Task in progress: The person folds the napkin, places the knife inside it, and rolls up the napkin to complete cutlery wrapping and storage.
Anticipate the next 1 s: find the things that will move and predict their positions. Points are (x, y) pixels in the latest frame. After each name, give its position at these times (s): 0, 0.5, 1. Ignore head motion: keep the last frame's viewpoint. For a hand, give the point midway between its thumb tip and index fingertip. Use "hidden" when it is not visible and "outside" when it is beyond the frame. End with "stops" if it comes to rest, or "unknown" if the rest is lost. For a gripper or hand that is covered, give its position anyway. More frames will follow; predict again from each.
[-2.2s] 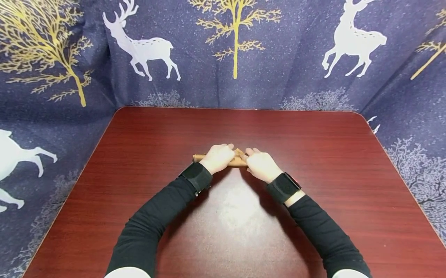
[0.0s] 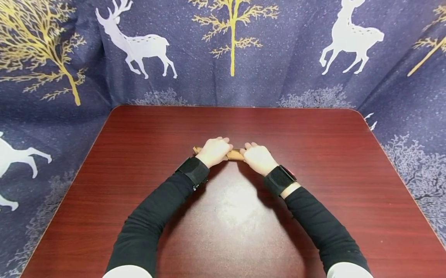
rolled orange-brown napkin: (233, 154) (233, 148) (231, 132)
left hand: (227, 155) (226, 148) (224, 133)
right hand: (244, 153) (244, 145) (239, 131)

